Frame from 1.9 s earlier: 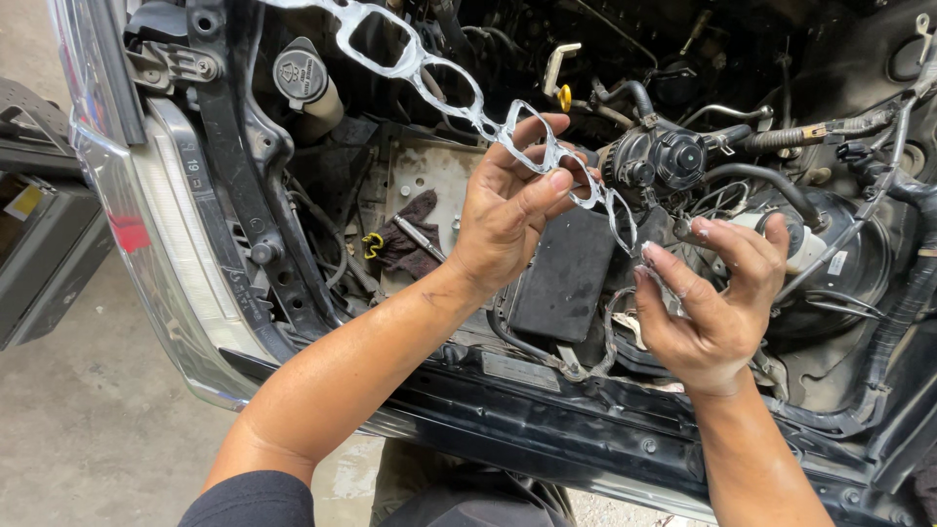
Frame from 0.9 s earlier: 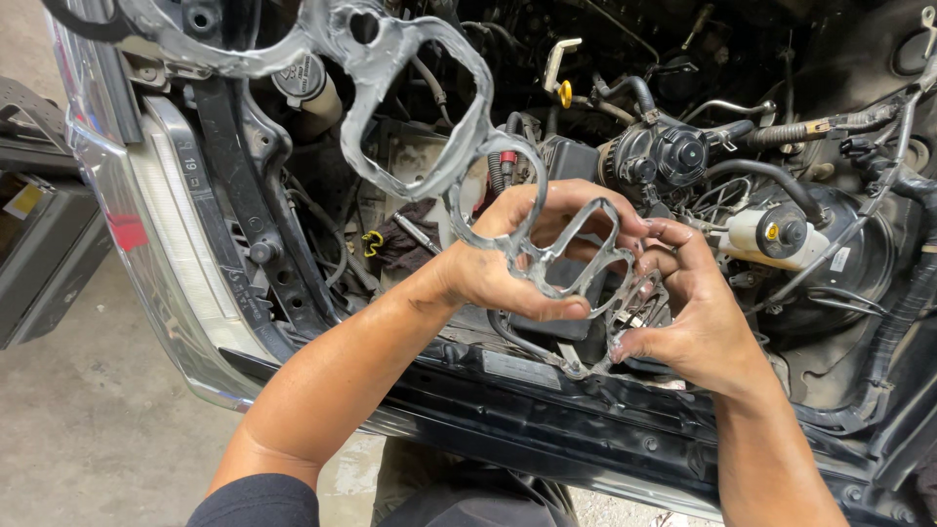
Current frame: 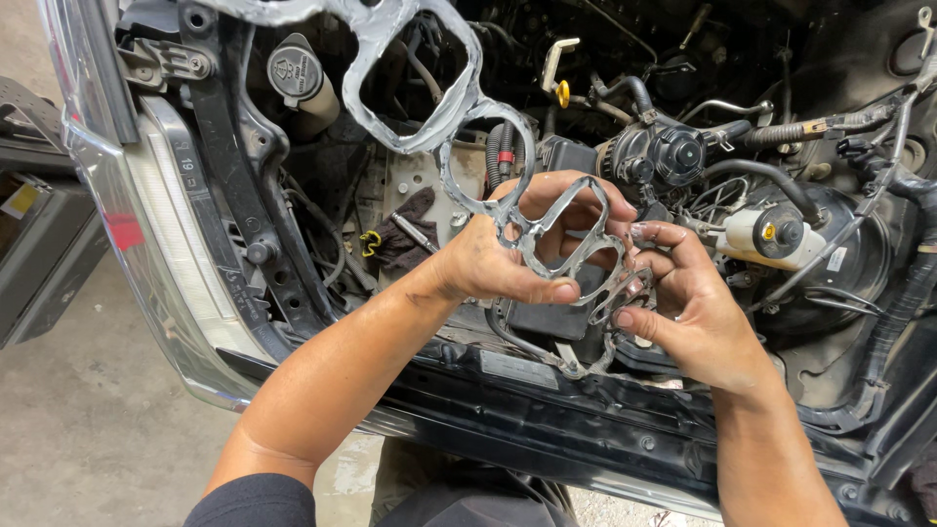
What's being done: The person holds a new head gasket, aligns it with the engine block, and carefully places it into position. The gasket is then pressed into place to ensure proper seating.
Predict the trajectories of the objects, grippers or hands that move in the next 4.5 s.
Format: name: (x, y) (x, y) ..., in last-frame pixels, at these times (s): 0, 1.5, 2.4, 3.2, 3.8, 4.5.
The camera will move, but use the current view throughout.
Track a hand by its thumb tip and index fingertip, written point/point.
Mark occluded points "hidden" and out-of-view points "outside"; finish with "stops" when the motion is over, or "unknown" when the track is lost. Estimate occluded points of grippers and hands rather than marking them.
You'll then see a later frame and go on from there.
silver metal gasket: (586, 252) (585, 236) (554, 158) (557, 164) (543, 156) (463, 122)
left hand: (571, 295)/(608, 214) (575, 278)/(611, 200) (567, 187)/(554, 124) (568, 194)/(556, 124) (557, 184)/(543, 119) (477, 160)/(462, 121)
right hand: (616, 320)/(632, 236) (630, 294)/(634, 222) (611, 317)/(622, 245) (608, 323)/(619, 244) (601, 332)/(607, 248) (433, 235)/(408, 212)

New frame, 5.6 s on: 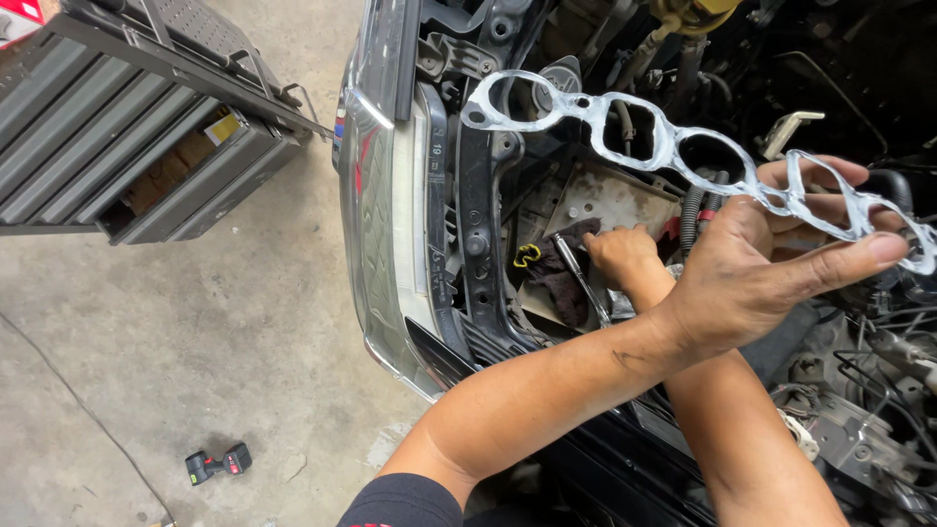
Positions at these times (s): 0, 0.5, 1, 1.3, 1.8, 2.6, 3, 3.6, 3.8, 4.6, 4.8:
silver metal gasket: (855, 209) (809, 175) (827, 228) (837, 249) (825, 238) (819, 227) (802, 198) (703, 126) (708, 128) (764, 173) (840, 233)
silver sealant tube: hidden (626, 279) (797, 361) (786, 372) (797, 378) (787, 376) (760, 363) hidden hidden hidden hidden
left hand: (859, 262)/(842, 223) (835, 211)/(801, 158) (869, 259)/(816, 181) (884, 285)/(820, 199) (875, 268)/(814, 198) (865, 252)/(811, 186) (845, 223)/(795, 158) (733, 160)/(710, 95) (727, 166)/(723, 95) (769, 227)/(804, 120) (846, 285)/(888, 186)
right hand: (605, 255)/(595, 245) (698, 305)/(738, 248) (785, 371)/(902, 379) (784, 382)/(858, 369) (800, 381)/(845, 364) (793, 373)/(818, 356) (796, 364)/(839, 356) (620, 231)/(670, 186) (603, 221)/(597, 201) (741, 475)/(742, 411) outside

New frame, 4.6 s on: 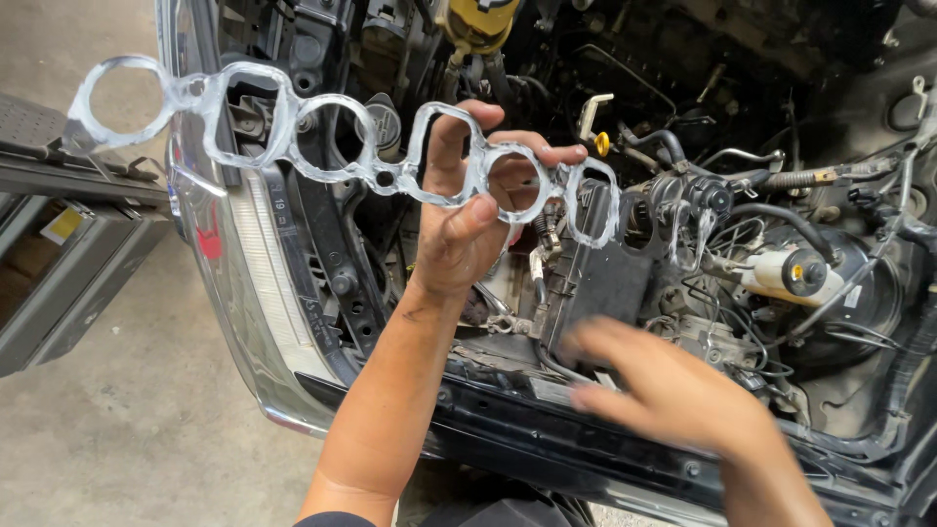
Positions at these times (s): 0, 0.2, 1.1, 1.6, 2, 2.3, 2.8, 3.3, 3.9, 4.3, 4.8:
silver metal gasket: (479, 165) (546, 194) (658, 265) (666, 264) (651, 241) (625, 216) (608, 202) (665, 240) (674, 248) (663, 250) (639, 239)
left hand: (490, 203)/(495, 121) (555, 230)/(568, 154) (673, 309)/(670, 223) (685, 307)/(674, 225) (670, 276)/(659, 206) (643, 240)/(635, 181) (626, 222)/(613, 169) (681, 275)/(669, 211) (681, 295)/(682, 214) (695, 318)/(679, 209) (687, 307)/(664, 202)
right hand: (583, 391)/(577, 342) (700, 421)/(748, 345) (689, 385)/(745, 307) (697, 400)/(744, 316) (691, 404)/(729, 323) (682, 408)/(711, 329) (713, 416)/(718, 337) (702, 386)/(779, 302) (674, 394)/(750, 294) (670, 404)/(740, 302) (679, 392)/(716, 324)

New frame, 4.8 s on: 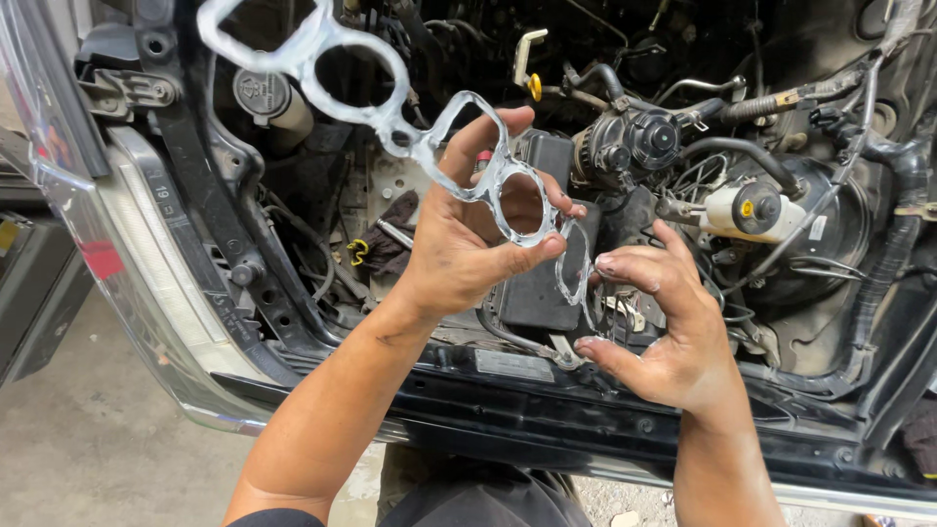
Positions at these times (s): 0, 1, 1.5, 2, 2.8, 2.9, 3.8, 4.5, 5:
silver metal gasket: (495, 173) (474, 161) (471, 170) (473, 167) (462, 143) (459, 142) (453, 131) stops
left hand: (559, 251)/(520, 122) (549, 234)/(502, 106) (551, 228)/(487, 109) (550, 216)/(481, 105) (546, 203)/(477, 93) (542, 200)/(473, 84) (536, 185)/(467, 73) stops
right hand: (581, 349)/(610, 267) (579, 336)/(604, 256) (584, 309)/(608, 256) (594, 296)/(617, 264) (592, 305)/(612, 276) (593, 305)/(613, 279) (599, 290)/(633, 272) (591, 296)/(616, 256) (597, 292)/(629, 260)

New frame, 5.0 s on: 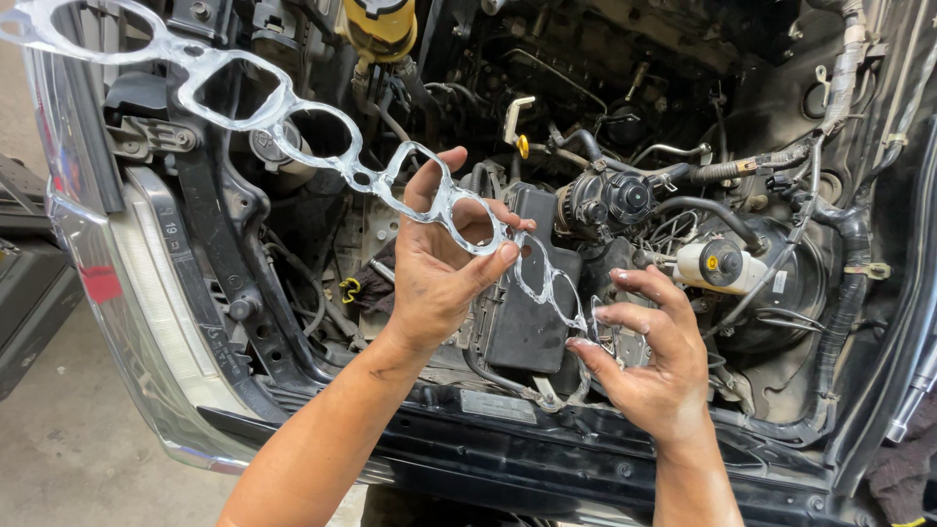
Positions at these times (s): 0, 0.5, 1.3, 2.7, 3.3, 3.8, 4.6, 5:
silver metal gasket: (445, 201) (440, 201) (434, 194) (424, 196) (430, 197) (429, 195) (403, 189) (397, 187)
left hand: (516, 250)/(462, 154) (514, 249)/(458, 149) (508, 241)/(450, 146) (506, 240)/(446, 139) (509, 240)/(448, 140) (506, 237)/(449, 138) (489, 232)/(423, 131) (482, 231)/(416, 130)
right hand: (572, 345)/(600, 317) (576, 346)/(610, 322) (586, 341)/(600, 326) (586, 348)/(601, 299) (580, 354)/(597, 294) (582, 354)/(614, 286) (581, 352)/(611, 287) (587, 347)/(618, 298)

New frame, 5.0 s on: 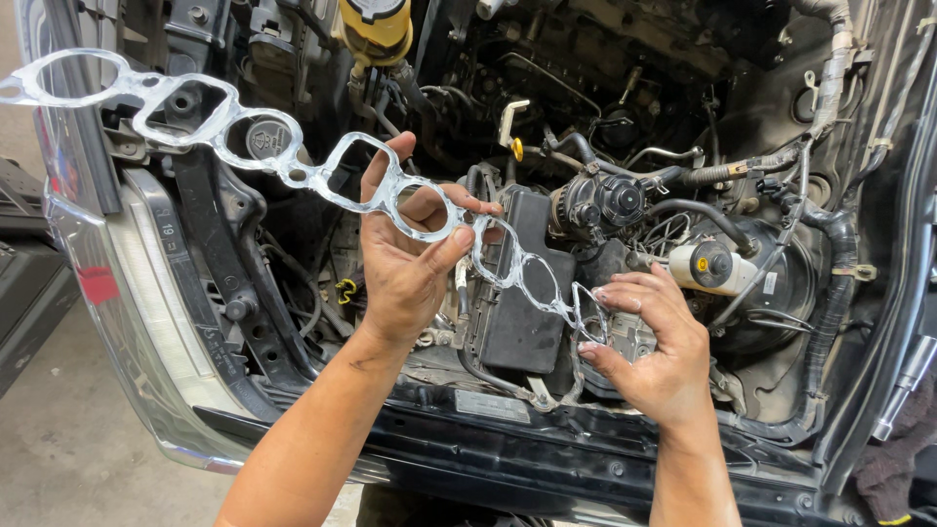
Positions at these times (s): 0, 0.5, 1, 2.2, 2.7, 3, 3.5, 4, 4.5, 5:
silver metal gasket: (389, 190) (391, 191) (388, 191) (343, 174) (344, 173) (351, 168) (355, 170) (356, 176) (356, 173) (377, 182)
left hand: (471, 233)/(408, 136) (473, 235)/(411, 136) (469, 231)/(407, 135) (427, 207)/(358, 122) (424, 208)/(361, 122) (426, 205)/(366, 117) (429, 205)/(367, 120) (435, 208)/(366, 122) (437, 205)/(366, 121) (460, 216)/(382, 134)
right hand: (575, 346)/(605, 299) (569, 356)/(590, 290) (574, 345)/(615, 289) (608, 321)/(623, 289) (607, 312)/(613, 284) (605, 301)/(616, 287) (611, 293)/(622, 281) (619, 290)/(640, 283) (591, 314)/(604, 306) (611, 301)/(625, 297)

